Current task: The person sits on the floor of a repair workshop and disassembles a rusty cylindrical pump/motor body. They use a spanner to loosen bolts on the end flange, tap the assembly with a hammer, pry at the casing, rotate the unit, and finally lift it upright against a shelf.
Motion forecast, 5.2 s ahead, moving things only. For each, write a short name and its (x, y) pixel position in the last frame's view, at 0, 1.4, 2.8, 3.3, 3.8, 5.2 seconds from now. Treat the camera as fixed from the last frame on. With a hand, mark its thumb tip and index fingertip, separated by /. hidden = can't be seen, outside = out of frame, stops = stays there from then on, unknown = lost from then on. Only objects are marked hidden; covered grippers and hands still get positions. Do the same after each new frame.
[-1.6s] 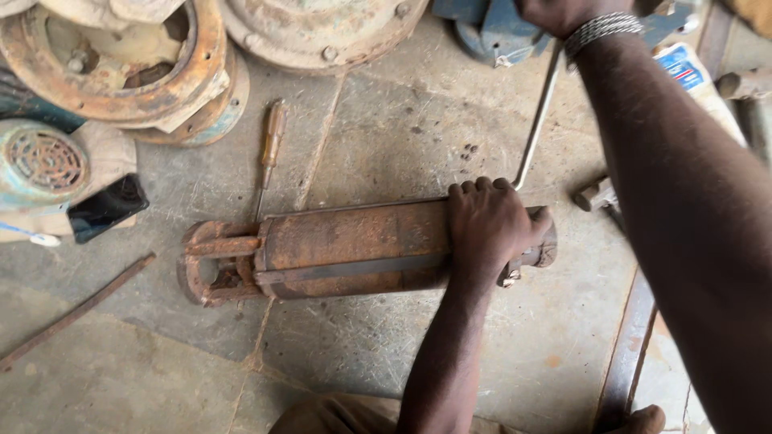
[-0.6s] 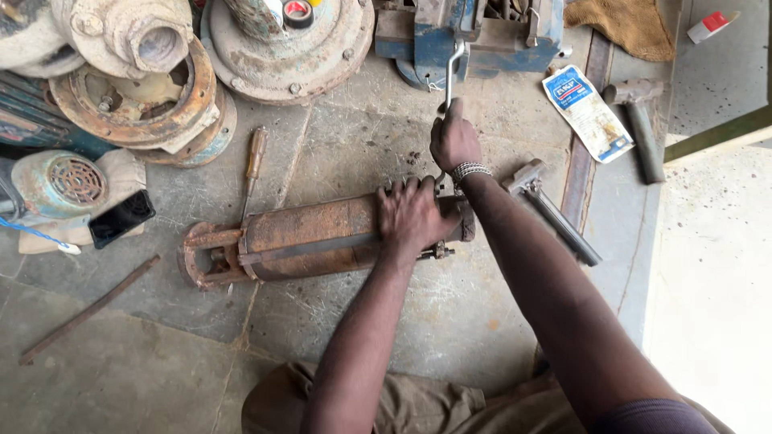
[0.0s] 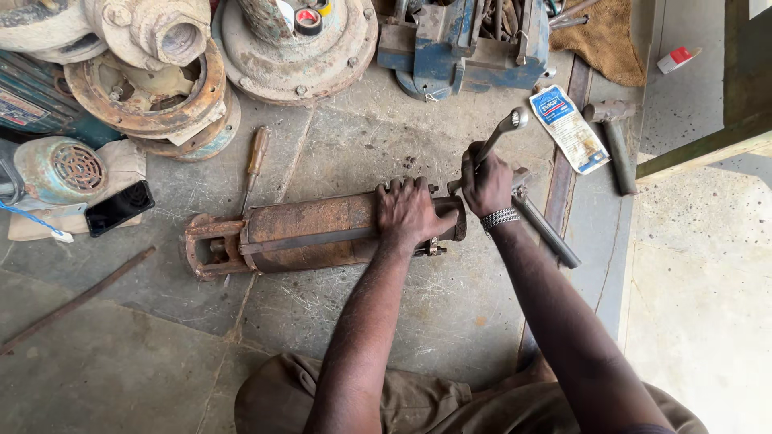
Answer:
rusty cylindrical pump body: (326, 233) (327, 230) (313, 235) (312, 236) (307, 234) (333, 220)
long steel ring spanner: (485, 153) (451, 152) (451, 138) hidden hidden (487, 179)
left hand: (456, 220)/(418, 180) (458, 216)/(421, 172) (454, 209)/(424, 186) (451, 212)/(424, 187) (454, 211)/(426, 182) (433, 197)/(395, 158)
right hand: (466, 150)/(470, 150) (479, 106)/(474, 92) (440, 71)/(471, 83) unknown

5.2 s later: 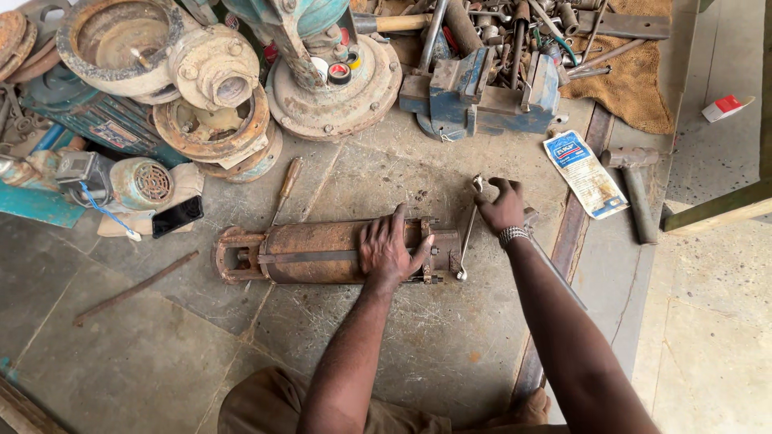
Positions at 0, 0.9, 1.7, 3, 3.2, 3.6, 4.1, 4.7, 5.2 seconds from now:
rusty cylindrical pump body: (338, 252) (312, 249) (312, 251) (323, 252) stops
long steel ring spanner: (470, 227) (459, 202) stops
small sledge hammer with steel pipe handle: (545, 257) (524, 210) (453, 166) (379, 196) (360, 186) (321, 181) (324, 195) (340, 181) (416, 173)
left hand: (432, 239)/(400, 201) (341, 256)/(332, 238) (341, 257)/(333, 237) (345, 258)/(337, 237) stops
right hand: (472, 191)/(493, 171) (491, 185)/(498, 195) (441, 187)/(442, 177) (375, 200)/(372, 184) (349, 201)/(345, 187) (316, 195)/(315, 186) (327, 195)/(312, 179) (346, 197)/(342, 185) (407, 180)/(411, 169)

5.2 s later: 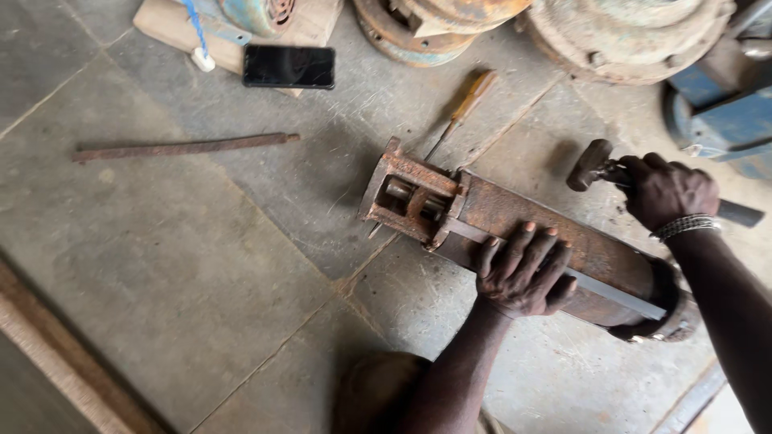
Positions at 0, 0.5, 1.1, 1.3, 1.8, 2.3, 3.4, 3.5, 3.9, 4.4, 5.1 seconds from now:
rusty cylindrical pump body: (525, 245) (527, 249) (510, 246) (504, 241) (495, 236) (494, 230) stops
long steel ring spanner: (696, 256) (696, 256) (696, 256) (696, 256) (696, 256) (696, 256) (715, 288) outside outside outside outside
small sledge hammer with steel pipe handle: (651, 187) (631, 186) (640, 192) stops
left hand: (574, 280)/(562, 237) (567, 284)/(560, 239) (564, 252)/(554, 221) (559, 231)/(547, 193) (544, 226)/(516, 194) (557, 224)/(526, 191) (550, 218)/(525, 189) (552, 217)/(526, 186) (565, 218)/(533, 194) (549, 214)/(527, 186) (546, 211)/(525, 187)
right hand: (620, 183)/(626, 169) (612, 191)/(622, 179) (714, 320)/(759, 300) (698, 334)/(748, 324) (679, 305)/(686, 293) (678, 319)/(672, 305) (727, 303)/(754, 286) outside outside outside outside

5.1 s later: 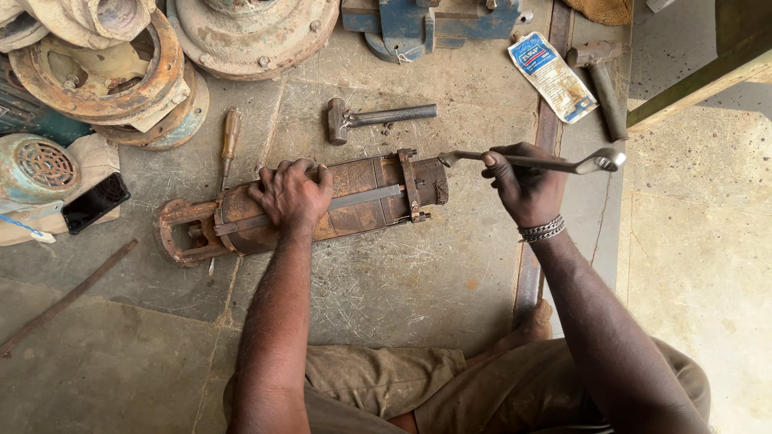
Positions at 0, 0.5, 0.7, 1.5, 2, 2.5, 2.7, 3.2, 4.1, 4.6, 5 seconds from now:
long steel ring spanner: (528, 162) (471, 208) (461, 167) (481, 87) (474, 218) (472, 226) (463, 225) (470, 189) (438, 114) (471, 101) (486, 184)
left hand: (324, 173)/(306, 168) (328, 171)/(308, 166) (330, 172)/(311, 169) (336, 170)/(313, 164) (336, 168)/(313, 162) (338, 167)/(317, 165) (347, 167)/(322, 162) (400, 223)/(376, 144) (399, 226)/(377, 150) (405, 224)/(382, 148) (401, 220)/(381, 142)
right hand: (488, 156)/(491, 155) (440, 192)/(447, 193) (432, 166)/(444, 174) (455, 78)/(465, 108) (450, 193)/(454, 197) (450, 203)/(448, 207) (484, 228)/(482, 222) (482, 130)/(488, 133) (424, 66)/(434, 72) (457, 56)/(459, 60) (492, 172)/(493, 169)

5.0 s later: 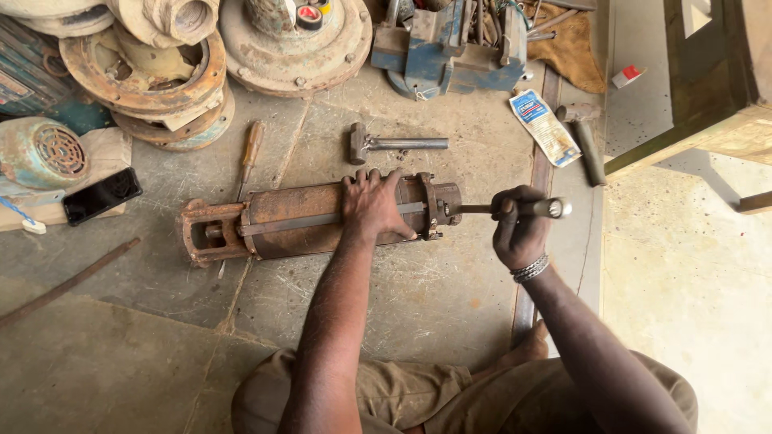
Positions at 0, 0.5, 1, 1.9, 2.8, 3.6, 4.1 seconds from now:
long steel ring spanner: (504, 209) (486, 225) (493, 233) (491, 229) (499, 242) (463, 178) (450, 155)
right hand: (510, 198)/(510, 196) (484, 221)/(486, 228) (490, 235)/(494, 233) (485, 235)/(493, 238) (532, 243)/(535, 244) unknown

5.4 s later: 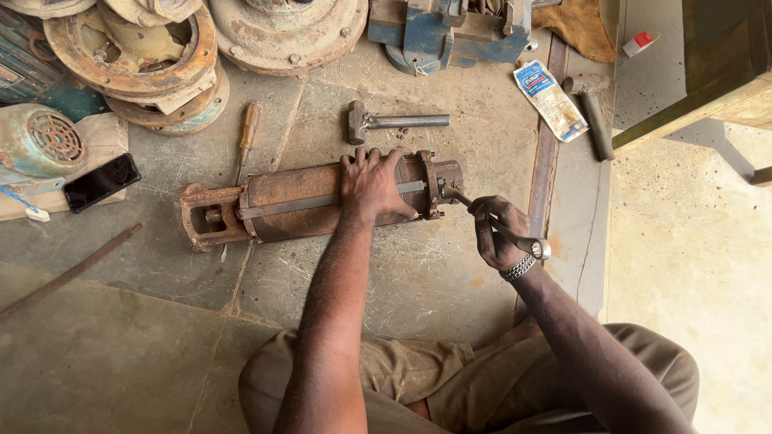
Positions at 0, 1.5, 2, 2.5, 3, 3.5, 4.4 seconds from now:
long steel ring spanner: (492, 221) (488, 226) (487, 218) (489, 207) (489, 201) (498, 179) (500, 183)
left hand: (414, 219)/(398, 150) (418, 205)/(397, 151) (419, 204)/(396, 151) (421, 205)/(395, 149) (428, 196)/(395, 152) (429, 195)/(394, 142) (436, 206)/(411, 144)
right hand: (480, 208)/(484, 208) (472, 212)/(474, 219) (477, 210)/(475, 218) (483, 197)/(486, 197) (506, 159)/(511, 164) (516, 128)/(525, 159) (560, 175)/(550, 177)

